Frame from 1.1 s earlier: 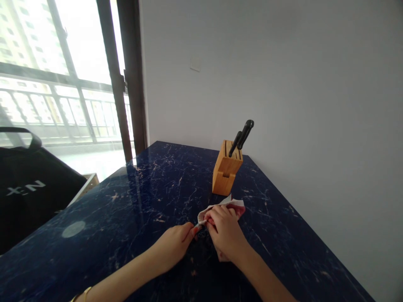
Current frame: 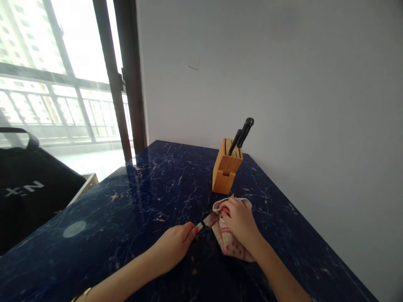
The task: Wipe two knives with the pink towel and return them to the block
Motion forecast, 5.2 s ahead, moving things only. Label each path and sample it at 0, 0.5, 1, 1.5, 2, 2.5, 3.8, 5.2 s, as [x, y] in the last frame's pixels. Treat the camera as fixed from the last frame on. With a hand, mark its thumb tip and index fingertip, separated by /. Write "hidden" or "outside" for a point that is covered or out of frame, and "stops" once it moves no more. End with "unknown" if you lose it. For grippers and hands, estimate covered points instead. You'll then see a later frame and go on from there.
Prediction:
kitchen knife with black and silver handle: [209, 220] [201, 226] [200, 225] [201, 222] [209, 220] [201, 226] [206, 218] [207, 206]
left hand: [197, 226]/[197, 240] [197, 226]/[196, 240] [196, 224]/[195, 238] [196, 222]/[195, 238] [197, 225]/[196, 241] [197, 227]/[195, 241] [194, 219]/[185, 234] [191, 211]/[186, 223]
right hand: [222, 210]/[218, 213] [212, 216]/[208, 219] [212, 218]/[209, 219] [216, 220]/[214, 223] [221, 212]/[218, 213] [210, 220]/[208, 223] [220, 210]/[217, 210] [237, 195]/[234, 193]

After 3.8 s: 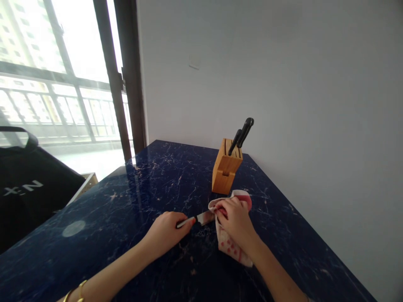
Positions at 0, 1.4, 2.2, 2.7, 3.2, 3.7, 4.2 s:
kitchen knife with black and silver handle: [205, 217] [207, 206] [202, 214] [215, 201] [222, 203] [215, 200] [215, 201]
pink patterned towel: [229, 230] [230, 228] [220, 228] [216, 230] stops
left hand: [193, 219]/[184, 234] [190, 211]/[185, 222] [195, 215]/[190, 230] [196, 213]/[194, 230] [199, 220]/[196, 233] [196, 215]/[195, 229] [196, 218]/[196, 224]
right hand: [219, 210]/[216, 210] [237, 195]/[233, 192] [210, 212]/[205, 213] stops

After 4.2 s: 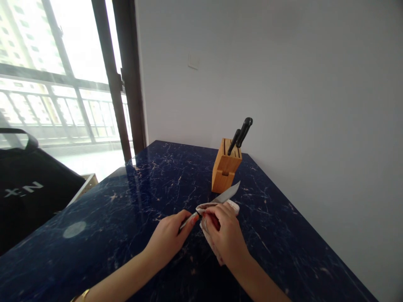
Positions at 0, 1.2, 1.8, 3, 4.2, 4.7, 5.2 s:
kitchen knife with black and silver handle: [214, 200] [211, 199] [207, 208] [203, 217] [210, 211] [208, 211] [206, 211]
right hand: [207, 215]/[203, 214] [209, 213]/[204, 213] [208, 214]/[202, 212] [212, 211]/[208, 209] [225, 201]/[222, 198] [220, 205]/[216, 202] [215, 211]/[209, 209]

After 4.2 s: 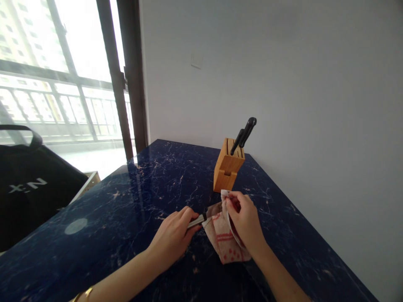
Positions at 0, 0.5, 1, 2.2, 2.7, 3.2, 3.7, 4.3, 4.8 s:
kitchen knife with black and silver handle: [213, 211] [211, 210] [208, 211] [209, 214] [209, 214] [214, 200] [213, 197] [214, 199] [218, 203]
pink patterned towel: [225, 231] [223, 232] [220, 232] [218, 232] [217, 233] [216, 233] [215, 232] [216, 233] [218, 235]
left hand: [198, 224]/[197, 222] [198, 224]/[197, 220] [197, 223]/[196, 220] [199, 226]/[198, 223] [199, 225]/[197, 222] [197, 221]/[196, 218] [197, 219]/[201, 212] [197, 220]/[200, 214] [199, 224]/[201, 217]
right hand: [227, 200]/[225, 198] [222, 204]/[219, 201] [217, 210]/[212, 208] [215, 210]/[211, 207] [214, 212]/[209, 211] [211, 215]/[210, 220] [209, 214]/[206, 206] [210, 211]/[209, 216] [211, 211]/[210, 216]

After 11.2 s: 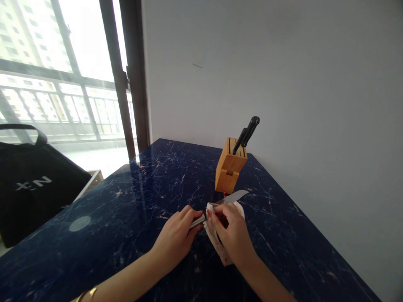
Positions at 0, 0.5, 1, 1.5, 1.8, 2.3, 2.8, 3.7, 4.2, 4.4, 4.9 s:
left hand: [200, 223]/[203, 217] [200, 220]/[202, 214] [199, 219]/[202, 212] [199, 219]/[202, 214] [200, 215]/[201, 220] [195, 208]/[203, 228] [196, 210]/[201, 225] [200, 223]/[201, 222] stops
right hand: [212, 212]/[211, 216] [212, 211]/[211, 217] [212, 212]/[211, 217] [212, 212]/[211, 217] [211, 214]/[209, 216] [209, 215]/[207, 218] [209, 213]/[207, 217] [211, 213]/[209, 217] [211, 211]/[212, 216] [222, 204]/[221, 208] [225, 201]/[223, 200]

